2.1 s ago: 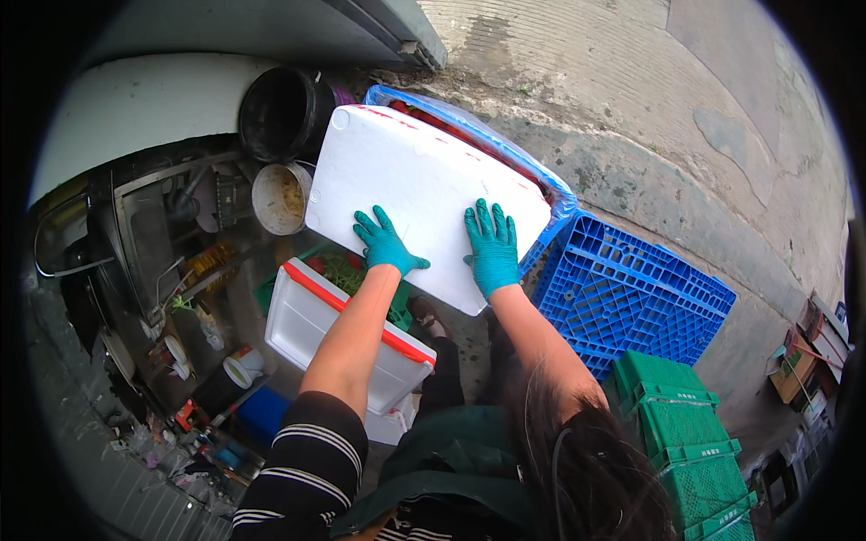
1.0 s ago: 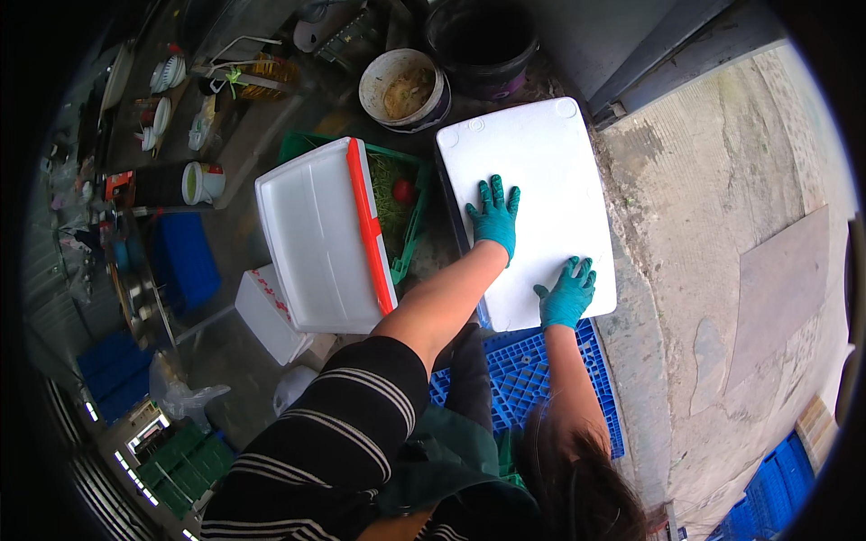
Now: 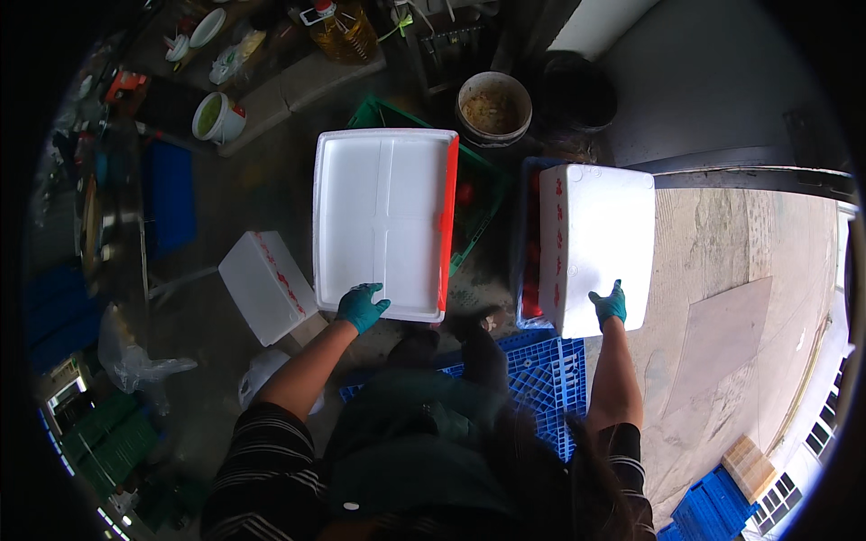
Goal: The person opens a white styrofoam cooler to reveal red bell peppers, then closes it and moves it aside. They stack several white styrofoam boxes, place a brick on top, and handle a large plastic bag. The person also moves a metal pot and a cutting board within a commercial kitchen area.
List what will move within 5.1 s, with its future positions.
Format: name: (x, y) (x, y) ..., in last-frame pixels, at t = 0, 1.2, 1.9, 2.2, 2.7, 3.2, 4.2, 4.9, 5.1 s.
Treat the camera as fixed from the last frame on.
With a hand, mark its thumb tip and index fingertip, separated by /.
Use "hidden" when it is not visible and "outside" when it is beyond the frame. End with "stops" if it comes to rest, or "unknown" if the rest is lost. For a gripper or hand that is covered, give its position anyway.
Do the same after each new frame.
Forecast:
white styrofoam box with red lettering: (601, 249) (603, 240) (603, 240) (603, 240) (603, 240) (603, 240) (597, 245) (587, 225) (581, 227)
left hand: (388, 303)/(380, 285) (426, 13)/outside (425, 4)/outside (424, 3)/outside (437, 247)/(415, 213) (491, 283)/(469, 234) (606, 269)/(583, 227) (621, 269)/(589, 235) (616, 275)/(582, 247)
right hand: (590, 294)/(621, 278) outside unknown

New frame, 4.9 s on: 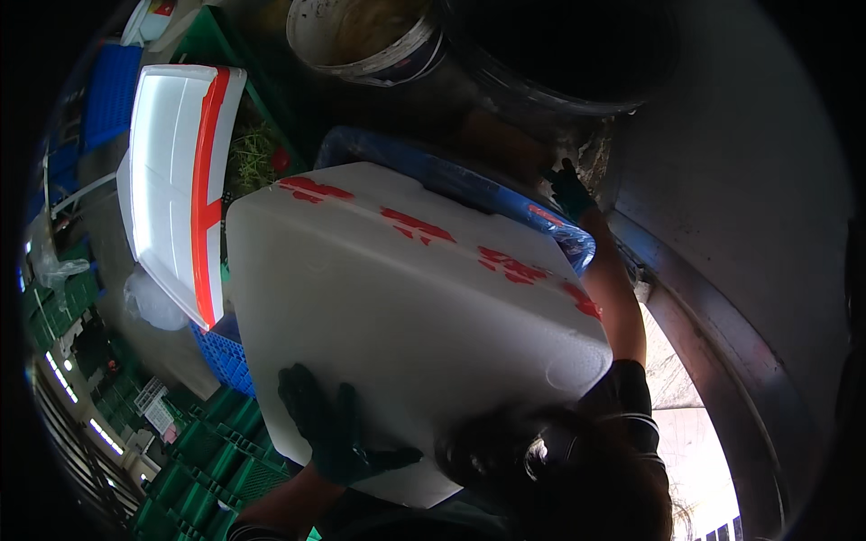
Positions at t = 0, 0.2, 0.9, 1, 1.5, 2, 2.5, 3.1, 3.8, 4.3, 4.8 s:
white styrofoam box with red lettering: (413, 331) (418, 317) (415, 326) (409, 333) (408, 346) (407, 360) (396, 361) (403, 353) (419, 345) (417, 340) (444, 324)
brown brick: (507, 142) (504, 143) (505, 134) (518, 135) (666, 449) (355, 516) (377, 477) (384, 450) (416, 429) (368, 438) (368, 429)
left hand: (417, 455)/(347, 385) (405, 452)/(339, 388) (431, 444)/(373, 371) (438, 438)/(377, 365) (455, 418)/(405, 341) (397, 384)/(384, 301) (370, 418)/(324, 364) (374, 412)/(333, 350) (390, 408)/(351, 346) (365, 379)/(341, 339) (368, 392)/(328, 335)
right hand: (540, 187)/(546, 160) (531, 162)/(553, 143) (542, 164)/(566, 142) (558, 165)/(583, 140) (717, 374)/(769, 354) (493, 507)/(505, 467) (487, 445)/(528, 414) (477, 415)/(523, 384) (491, 402)/(532, 375) (449, 408)/(491, 376) (515, 393)/(543, 376)

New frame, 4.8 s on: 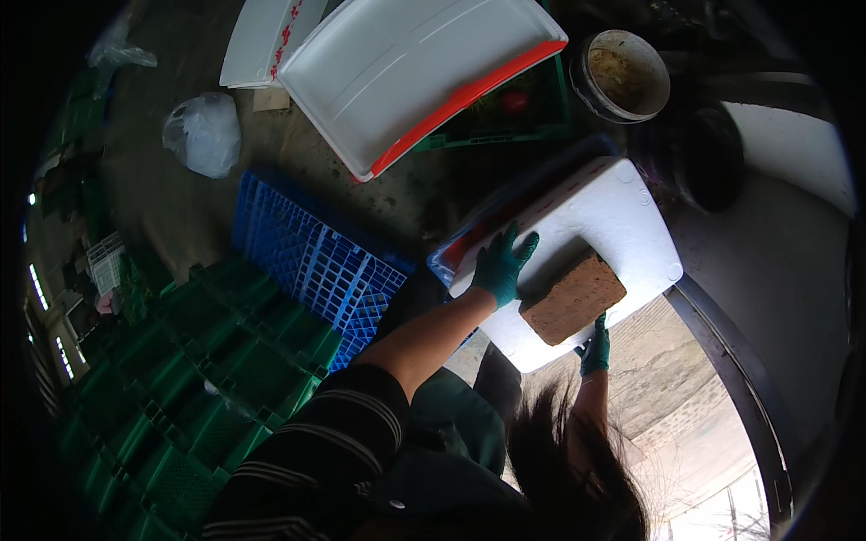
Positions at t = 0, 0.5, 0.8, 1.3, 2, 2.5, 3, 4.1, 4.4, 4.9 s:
white styrofoam box with red lettering: (571, 260) (565, 256) (568, 256) (576, 269) (578, 268) (581, 268) (578, 260) (583, 278) (565, 259) (568, 264)
brown brick: (574, 296) (574, 296) (574, 296) (571, 281) (607, 243) (605, 242) (588, 235) (603, 270) (608, 265) (608, 265)
left hand: (520, 283)/(533, 230) (526, 256)/(521, 217) (517, 256)/(516, 214) (564, 303)/(565, 237) (561, 228)/(621, 231) (579, 230)/(625, 237) (559, 225)/(607, 230) (552, 274)/(602, 244) (332, 293)/(322, 261) (244, 287)/(245, 272)
right hand: (600, 313)/(606, 314) (583, 307)/(583, 303) (579, 305)/(582, 300) (566, 282)/(577, 290) (573, 277)/(585, 287) (575, 287)/(603, 301) (472, 288)/(481, 288) (482, 297)/(488, 301) (496, 304)/(501, 314) (515, 329)/(529, 331)

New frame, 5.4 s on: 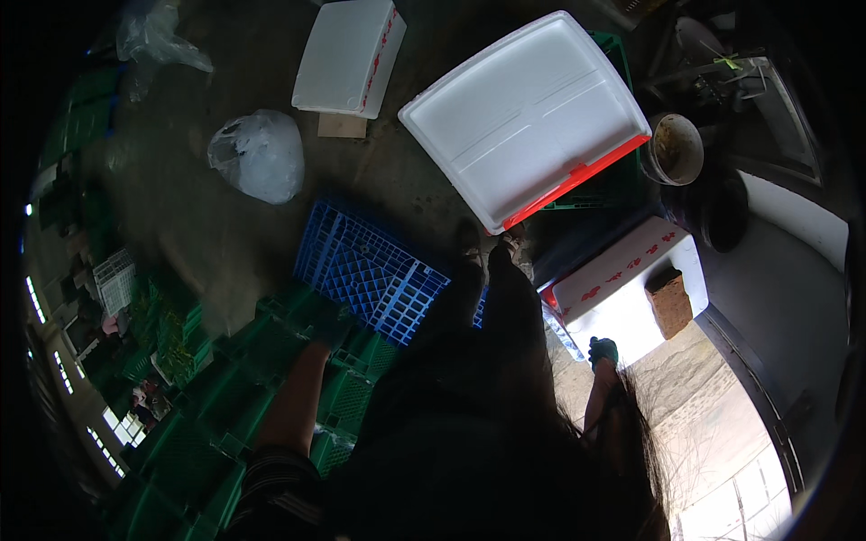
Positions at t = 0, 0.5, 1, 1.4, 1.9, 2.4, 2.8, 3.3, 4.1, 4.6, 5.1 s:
white styrofoam box with red lettering: (633, 295) (647, 267) stops
white styrofoam box with red lettering: (346, 57) (346, 57) (346, 57) (344, 56) (324, 54) (318, 51) (333, 52) (332, 66) outside (562, 70) (571, 21)
left hand: (357, 319)/(347, 303) (362, 293)/(348, 281) (368, 147)/(370, 156) (360, 110)/(365, 122) (341, 124)/(348, 127) (320, 113)/(324, 133) (324, 99)/(316, 113) (323, 118)/(318, 130) (293, 131)/(294, 114) (435, 107)/(457, 91) outside
right hand: (591, 336)/(590, 343) (548, 196)/(551, 198) (577, 210)/(576, 214) (575, 207)/(582, 210) (372, 85)/(401, 77) (361, 99)/(376, 94) (378, 100)/(391, 95) (377, 99)/(397, 101) (394, 150)/(427, 128) (508, 176)/(533, 202) (523, 79)/(530, 97)

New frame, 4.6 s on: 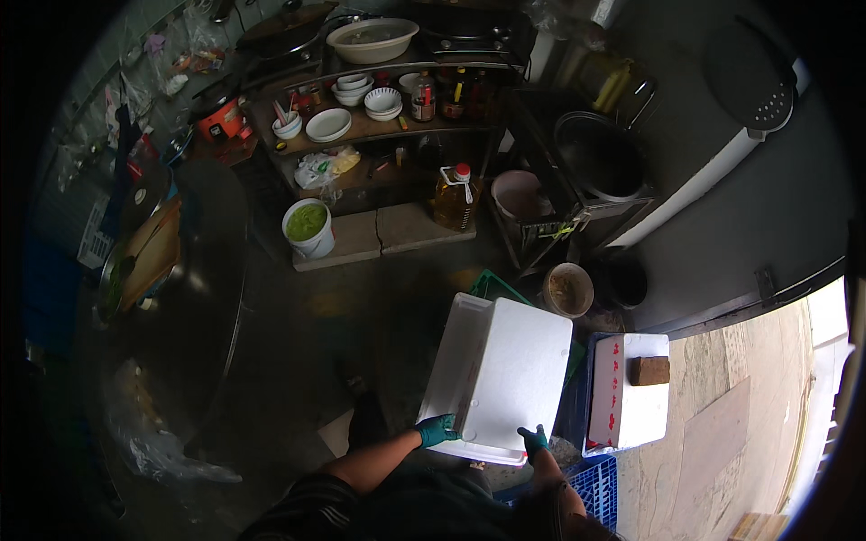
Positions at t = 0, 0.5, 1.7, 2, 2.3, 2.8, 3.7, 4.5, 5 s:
dark metal pot: (598, 157) (598, 157) (596, 205) (599, 173) (609, 151) (610, 145) (624, 109) (322, 74) (218, 158)
left hand: (456, 439)/(451, 416) (277, 355)/(272, 350) (518, 143)/(509, 146) (561, 160)/(550, 160) (566, 146)/(558, 150) (558, 165)/(562, 170) (595, 183)/(594, 181) (313, 127)/(295, 117) (197, 259)/(196, 266)
right hand: (516, 430)/(537, 425) (485, 384)/(493, 386) (642, 221)/(644, 232) (652, 215)/(644, 223) (675, 199)/(668, 205) (672, 165)/(668, 165) (678, 105)/(674, 112) (436, 86)/(435, 96) (268, 140)/(266, 145)

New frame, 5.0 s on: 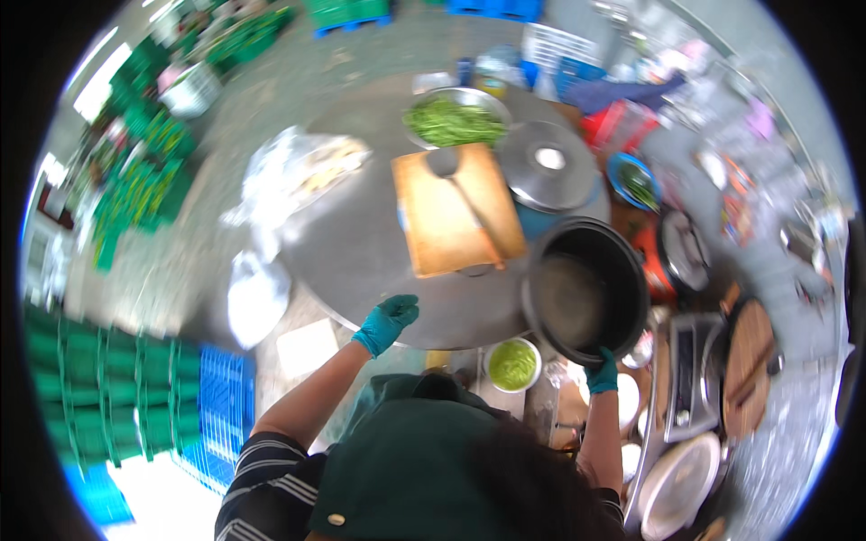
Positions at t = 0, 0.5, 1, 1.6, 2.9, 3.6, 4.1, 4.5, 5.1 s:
dark metal pot: (585, 291) (582, 262) (583, 270) stops
large white plastic bag: (257, 298) (257, 298) (257, 298) (257, 298) (253, 300) (235, 288) (176, 287) (174, 323) (226, 348)
left hand: (415, 313)/(417, 301) (349, 403)/(347, 399) (286, 408)/(289, 407) (230, 383)/(232, 383) (251, 298)/(255, 297) (173, 323)/(163, 327) (168, 276)/(171, 286) (177, 305)/(176, 309) (277, 347)/(287, 347)
right hand: (603, 348)/(599, 344) (598, 307)/(588, 307) (534, 338)/(517, 345) (261, 244)/(258, 257) (280, 270)/(290, 273) (245, 213)/(248, 217) (149, 250)/(154, 268) (177, 313)/(182, 315) (210, 328)/(216, 321)

